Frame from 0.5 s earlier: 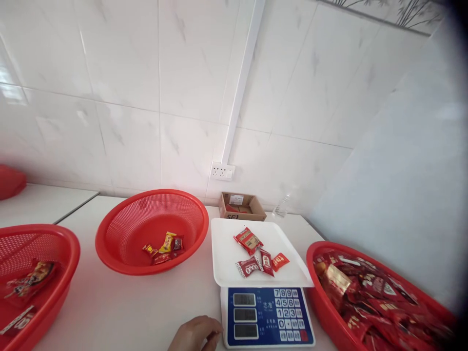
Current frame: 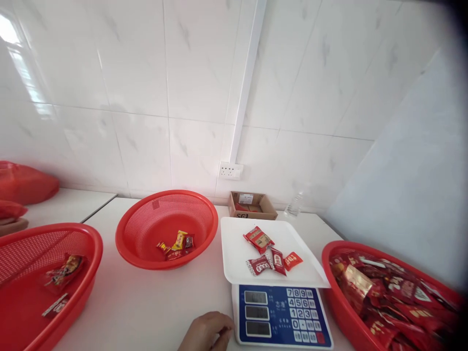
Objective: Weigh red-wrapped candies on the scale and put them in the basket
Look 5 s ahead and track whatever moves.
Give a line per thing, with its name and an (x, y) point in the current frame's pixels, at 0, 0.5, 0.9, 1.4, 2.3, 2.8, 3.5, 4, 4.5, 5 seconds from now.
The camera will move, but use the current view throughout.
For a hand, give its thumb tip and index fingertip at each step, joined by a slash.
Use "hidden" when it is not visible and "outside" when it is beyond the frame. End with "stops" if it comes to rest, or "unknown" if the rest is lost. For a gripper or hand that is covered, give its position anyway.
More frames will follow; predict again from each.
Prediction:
handful of red and orange candy packets: (271, 250) (271, 250) (262, 242) (259, 242) (270, 246) (270, 246) (279, 251) (267, 247) stops
left hand: (226, 334)/(237, 335) (227, 334)/(238, 336) (227, 334)/(237, 333) (228, 333)/(237, 335) (236, 321)/(244, 324) (263, 270)/(269, 261) (275, 265)/(280, 245) (300, 280)/(288, 252) (292, 280)/(284, 252) (288, 275)/(283, 249)

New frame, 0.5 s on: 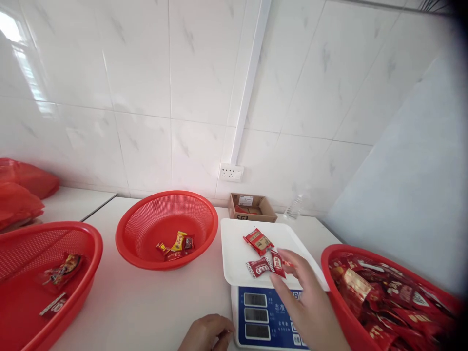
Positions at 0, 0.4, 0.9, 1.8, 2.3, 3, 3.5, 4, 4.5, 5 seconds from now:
handful of red and orange candy packets: (266, 249) (262, 245) (258, 244) (270, 249) (270, 249) (279, 254) (267, 249) (265, 250) (268, 252) (263, 249)
left hand: (226, 338)/(237, 340) (226, 338)/(236, 337) (227, 336)/(237, 339) (236, 324)/(244, 327) (263, 273)/(269, 263) (275, 267)/(280, 248) (300, 283)/(288, 255) (291, 283)/(283, 254) (288, 278)/(283, 251) (216, 287)/(218, 268)

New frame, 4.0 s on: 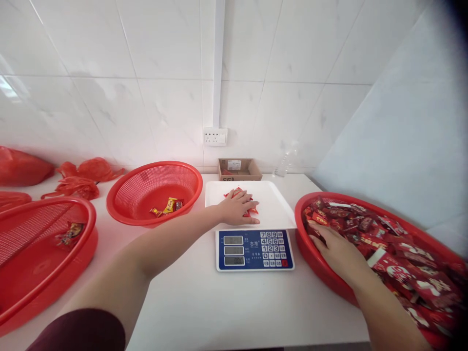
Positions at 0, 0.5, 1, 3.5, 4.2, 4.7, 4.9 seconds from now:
round red plastic basket: (155, 192) (155, 192) (155, 192) hidden (147, 233) stops
dark red candy with white lettering: (235, 211) (235, 211) (235, 211) (235, 211) (227, 197) (222, 188) (195, 198)
handful of red and orange candy packets: (244, 203) (246, 204) (242, 202) (242, 202) (231, 196) (232, 198) (233, 200)
left hand: (260, 224)/(259, 204) (256, 220)/(257, 201) (192, 232)/(195, 219) unknown
right hand: (314, 233)/(308, 224) (314, 234)/(308, 223) (316, 233)/(309, 224) (311, 230)/(310, 220) (228, 205)/(225, 200) (221, 178)/(220, 181) (191, 187)/(190, 191)

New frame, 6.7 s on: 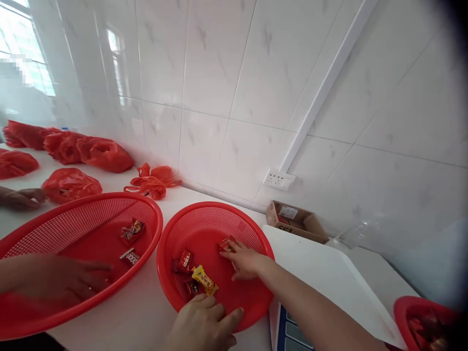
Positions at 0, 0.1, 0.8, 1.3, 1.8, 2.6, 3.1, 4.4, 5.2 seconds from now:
round red plastic basket: (215, 265) (215, 265) (207, 220) (210, 216) stops
handful of red and orange candy packets: (229, 247) (230, 245) (225, 214) stops
bunch of three small red candies: hidden hidden hidden hidden hidden outside (310, 263) (300, 266) (300, 266)
long red candy packet: hidden hidden hidden hidden hidden hidden hidden (435, 305) (320, 265)
left hand: (231, 342)/(239, 313) (231, 340)/(239, 312) (220, 254)/(226, 244) (288, 302)/(295, 284) (294, 317)/(301, 300) (295, 322)/(302, 307) (282, 312)/(293, 300) (300, 335)/(311, 319) (279, 329)/(285, 314)
right hand: (238, 285)/(221, 253) (239, 274)/(223, 256) (366, 296)/(350, 271) outside/(430, 345) outside/(434, 324) outside (330, 274)/(319, 253) outside/(441, 296) (434, 329)/(412, 299)

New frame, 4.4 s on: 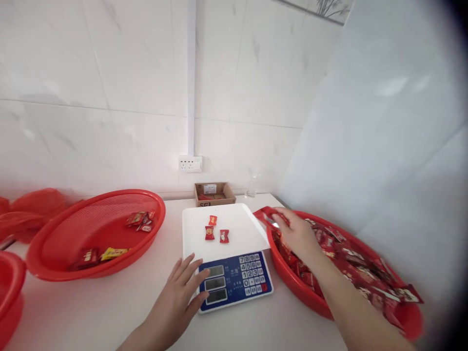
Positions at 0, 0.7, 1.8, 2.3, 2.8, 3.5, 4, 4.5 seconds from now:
long red candy packet: (273, 215) (227, 223) stops
small dark red candy: hidden hidden hidden (306, 253) (316, 232) (227, 234) (221, 238) (221, 238)
left hand: (203, 290)/(210, 272) (182, 300)/(190, 283) (184, 308)/(191, 292) (183, 318)/(190, 297) (181, 317)/(190, 299) (165, 328)/(176, 307) (168, 327)/(179, 307) (168, 320)/(178, 303)
right hand: (275, 214)/(270, 210) (263, 232)/(259, 219) (290, 262)/(287, 251) (301, 242)/(302, 236) (317, 232)/(318, 228) (230, 234)/(226, 229) (227, 229)/(226, 218) (286, 256)/(288, 244)

